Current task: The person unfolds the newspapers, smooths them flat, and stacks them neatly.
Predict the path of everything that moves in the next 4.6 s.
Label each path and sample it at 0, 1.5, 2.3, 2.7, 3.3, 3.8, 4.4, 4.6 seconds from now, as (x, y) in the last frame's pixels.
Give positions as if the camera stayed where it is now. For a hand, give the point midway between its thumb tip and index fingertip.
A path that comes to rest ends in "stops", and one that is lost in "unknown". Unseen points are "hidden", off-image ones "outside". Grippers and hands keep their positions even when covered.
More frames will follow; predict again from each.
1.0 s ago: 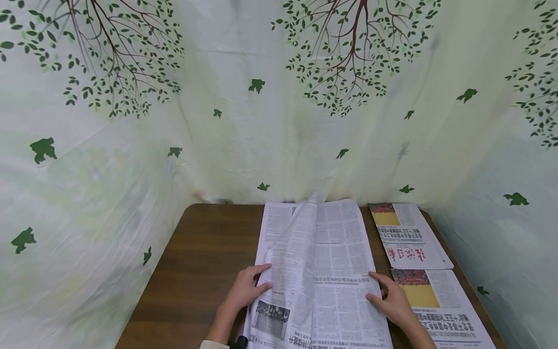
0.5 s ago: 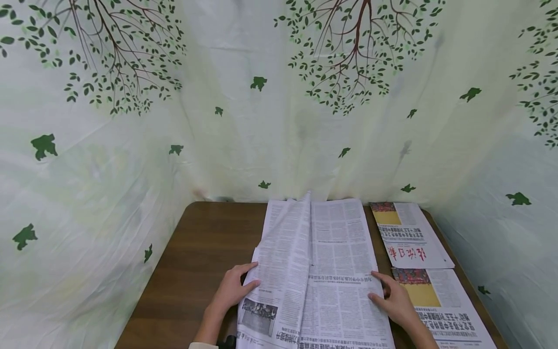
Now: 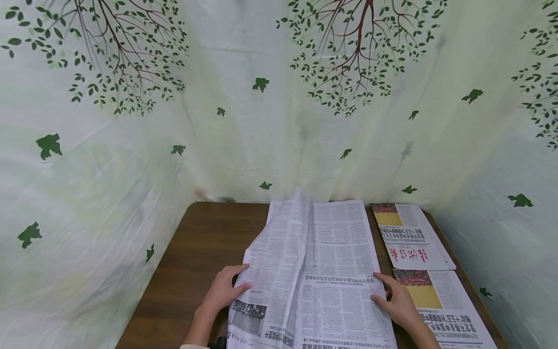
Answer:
large open newspaper: (311, 276) (296, 277) (282, 277) (277, 277) stops
left hand: (241, 273) (209, 282) (179, 284) (170, 285) (160, 286) (146, 290) (157, 298) (158, 308)
right hand: (364, 285) (372, 286) (375, 286) (375, 285) (380, 283) (383, 283) (368, 290) (371, 291)

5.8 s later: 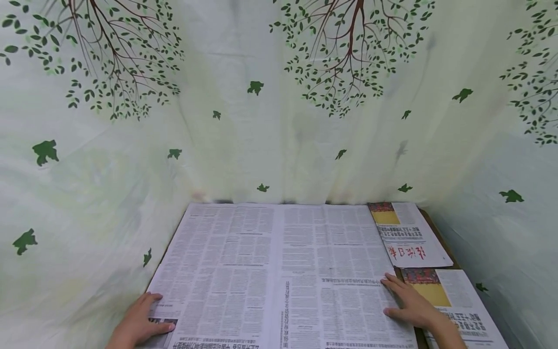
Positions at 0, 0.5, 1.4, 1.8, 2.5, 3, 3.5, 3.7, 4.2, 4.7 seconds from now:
folded newspaper with red masthead: (408, 235) (408, 235) (408, 235) (408, 235) (408, 235) (410, 233) (409, 234) (412, 233) (393, 235) (374, 238)
left hand: (161, 310) (161, 307) (185, 290) (214, 283) stops
right hand: (373, 295) (371, 293) (377, 282) (385, 269) (389, 268) (390, 265) (396, 260) (401, 257) (385, 261) (364, 264)

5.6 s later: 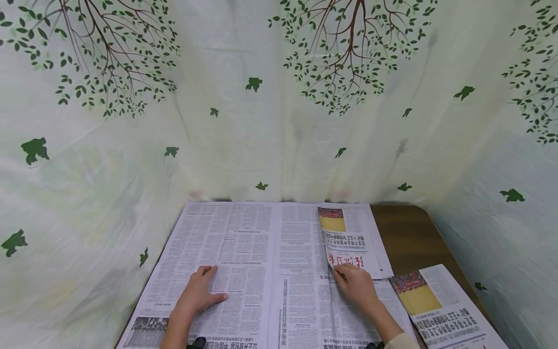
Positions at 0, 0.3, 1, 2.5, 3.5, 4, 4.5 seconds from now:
folded newspaper with red masthead: (351, 242) (342, 246) (328, 251) (326, 251) (324, 253) (314, 257) (310, 258)
right hand: (325, 271) (312, 275) (302, 282) (358, 274) (351, 278) (336, 274) (330, 278)

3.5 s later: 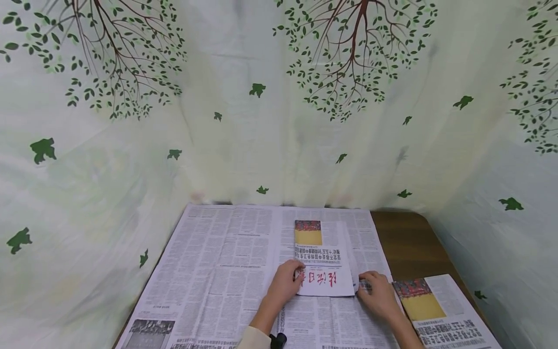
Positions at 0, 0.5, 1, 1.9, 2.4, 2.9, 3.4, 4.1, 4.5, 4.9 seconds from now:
folded newspaper with red masthead: (323, 258) (313, 261) stops
left hand: (296, 271) (285, 273) (284, 277) (319, 288) (323, 287) (320, 284) (315, 280) (310, 273) stops
right hand: (351, 283) (336, 279) (330, 283) (330, 285) (330, 285) (330, 283) (328, 281) (326, 287) stops

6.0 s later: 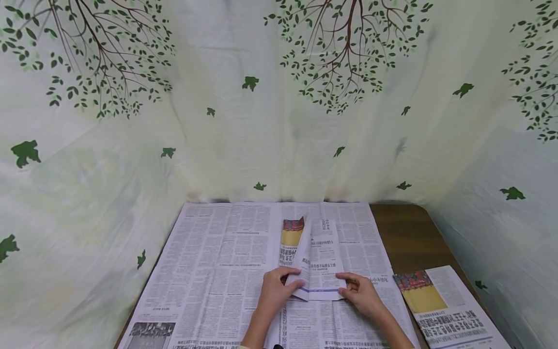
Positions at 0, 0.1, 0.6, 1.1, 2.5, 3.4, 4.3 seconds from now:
folded newspaper with red masthead: (311, 259) (311, 259) (308, 258) (304, 257) stops
left hand: (295, 276) (292, 276) (279, 272) (268, 269) (241, 270) (235, 269) (233, 273)
right hand: (328, 282) (328, 282) (329, 282) (329, 282) (345, 283) stops

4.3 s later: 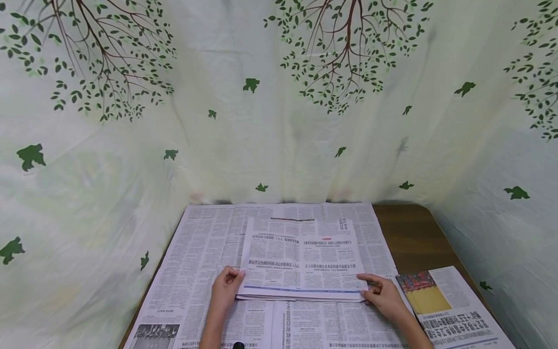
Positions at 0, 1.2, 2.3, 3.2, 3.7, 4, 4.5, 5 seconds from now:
folded newspaper with red masthead: (302, 259) (303, 261) (305, 262) (306, 264) (307, 265) (309, 267) (310, 271) (310, 275)
left hand: (235, 273) (236, 269) (244, 280) (243, 278) (243, 281) (243, 282) (241, 278) (240, 272)
right hand: (350, 283) (353, 284) (358, 282) (362, 273) (358, 272) (363, 265) (360, 270) (361, 269)

